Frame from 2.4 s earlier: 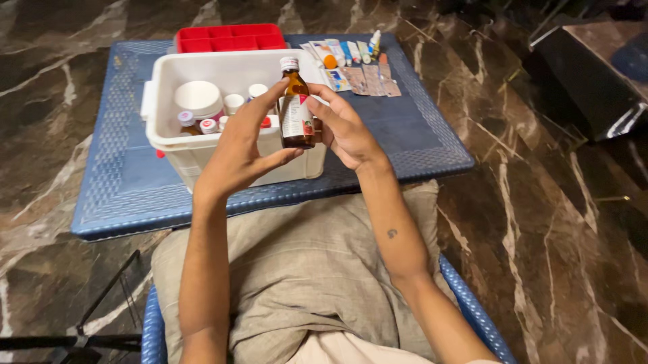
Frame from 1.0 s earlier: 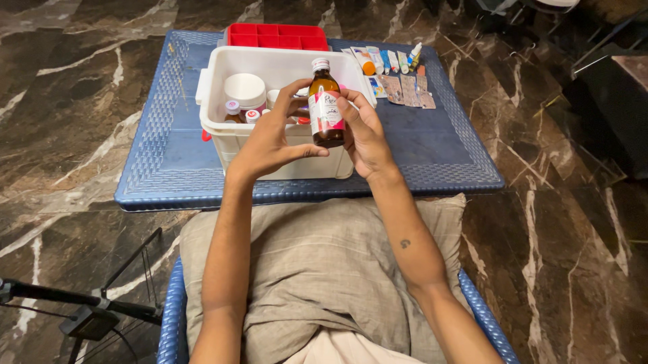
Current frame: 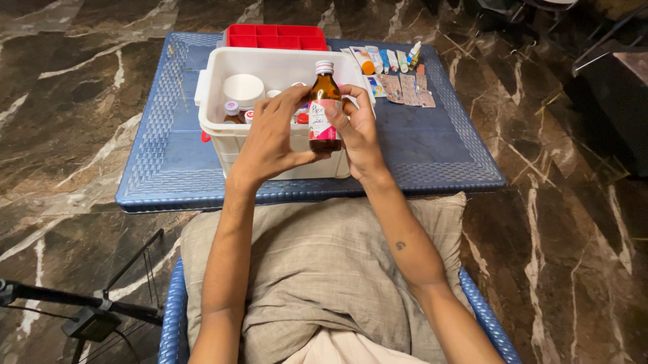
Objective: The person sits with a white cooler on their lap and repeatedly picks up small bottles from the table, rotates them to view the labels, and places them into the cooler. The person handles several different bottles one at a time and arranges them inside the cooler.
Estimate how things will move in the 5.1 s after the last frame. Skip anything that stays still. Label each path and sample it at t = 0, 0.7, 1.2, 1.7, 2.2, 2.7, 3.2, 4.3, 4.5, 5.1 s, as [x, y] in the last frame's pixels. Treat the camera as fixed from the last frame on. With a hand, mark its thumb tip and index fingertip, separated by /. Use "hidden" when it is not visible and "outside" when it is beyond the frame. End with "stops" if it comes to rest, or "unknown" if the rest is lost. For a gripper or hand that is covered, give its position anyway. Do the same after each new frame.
amber syrup bottle with pink and white label: [325, 111] [322, 103] [320, 106] [322, 105] [324, 106] [328, 107] [326, 109] [326, 96] stops
left hand: [327, 158]/[305, 86] [331, 159]/[305, 78] [337, 158]/[312, 81] [332, 154]/[307, 81] [324, 152]/[307, 84] [341, 153]/[319, 82] [340, 156]/[318, 85] [318, 143]/[307, 93] stops
right hand: [330, 108]/[336, 90] [346, 100]/[324, 97] [344, 102]/[319, 101] [343, 100]/[326, 94] [342, 101]/[334, 91] [351, 101]/[327, 91] [348, 104]/[325, 94] [349, 101]/[341, 80] [347, 104]/[341, 79] [344, 106]/[341, 79]

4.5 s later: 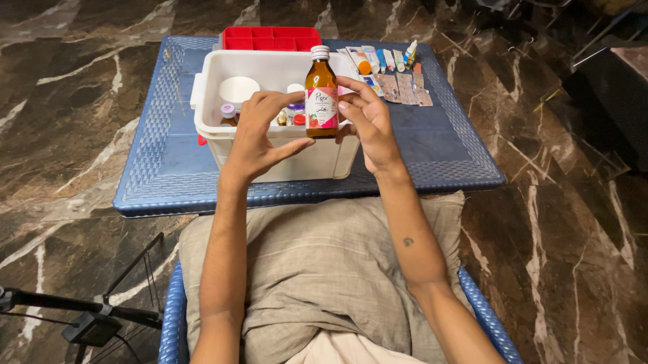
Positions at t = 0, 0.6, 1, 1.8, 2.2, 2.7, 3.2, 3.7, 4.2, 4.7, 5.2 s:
left hand: [313, 144]/[302, 95] [312, 145]/[302, 94] [316, 145]/[300, 94] [318, 148]/[302, 96] [316, 150]/[302, 99] [317, 151]/[305, 101] [318, 147]/[303, 94] [328, 148]/[309, 94] [318, 144]/[302, 97] [309, 143]/[300, 95] [315, 151]/[305, 101]
right hand: [343, 104]/[337, 80] [340, 107]/[337, 80] [343, 107]/[335, 82] [344, 106]/[332, 87] [342, 105]/[337, 86] [340, 104]/[336, 87] [342, 104]/[332, 88] [346, 102]/[329, 91] [344, 102]/[333, 88] stops

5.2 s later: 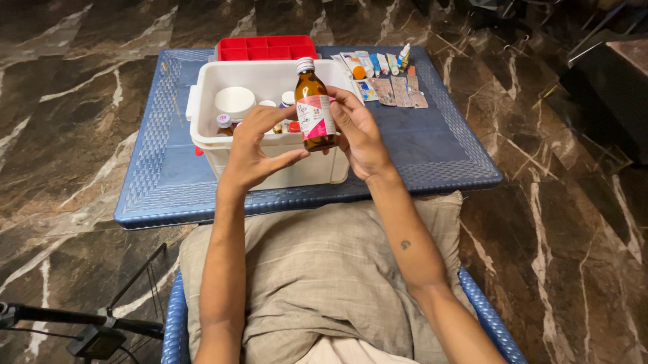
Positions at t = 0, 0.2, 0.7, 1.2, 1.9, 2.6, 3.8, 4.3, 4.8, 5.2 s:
amber syrup bottle with pink and white label: [314, 108] [313, 109] [312, 111] [313, 112] [315, 113] [321, 109] [326, 117] [330, 136] [329, 141] [328, 123]
left hand: [307, 155]/[296, 106] [306, 156]/[296, 109] [303, 157]/[296, 112] [303, 158]/[296, 112] [302, 158]/[297, 114] [302, 149]/[301, 100] [299, 138]/[314, 128] [304, 139]/[320, 124] [304, 140]/[319, 125] [305, 129]/[316, 114]
right hand: [337, 105]/[323, 91] [336, 105]/[320, 93] [334, 106]/[318, 96] [333, 107]/[318, 96] [333, 108]/[323, 96] [327, 100]/[324, 86] [331, 118]/[312, 94] [339, 125]/[322, 122] [331, 129]/[318, 127] [323, 118]/[319, 113]

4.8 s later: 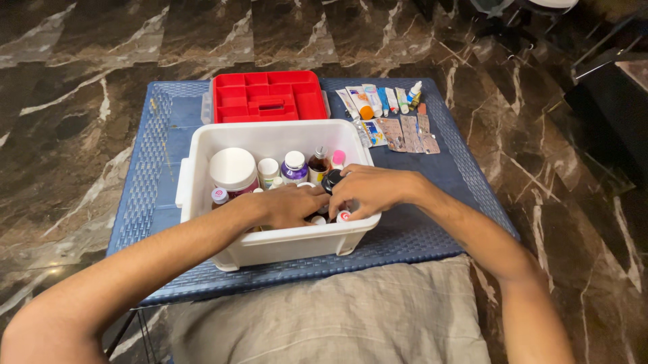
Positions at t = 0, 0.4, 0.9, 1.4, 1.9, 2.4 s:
amber syrup bottle with pink and white label: [342, 217] [341, 199] [344, 210] stops
left hand: [316, 228]/[332, 205] [318, 217]/[330, 195] [303, 133]/[303, 118] [219, 95]/[238, 75] [262, 135]/[243, 132] [263, 141]/[241, 139]
right hand: [349, 225]/[333, 219] [340, 214]/[334, 204] [304, 136]/[303, 130] [369, 91]/[327, 77] [295, 138]/[308, 121] [294, 143]/[308, 134]

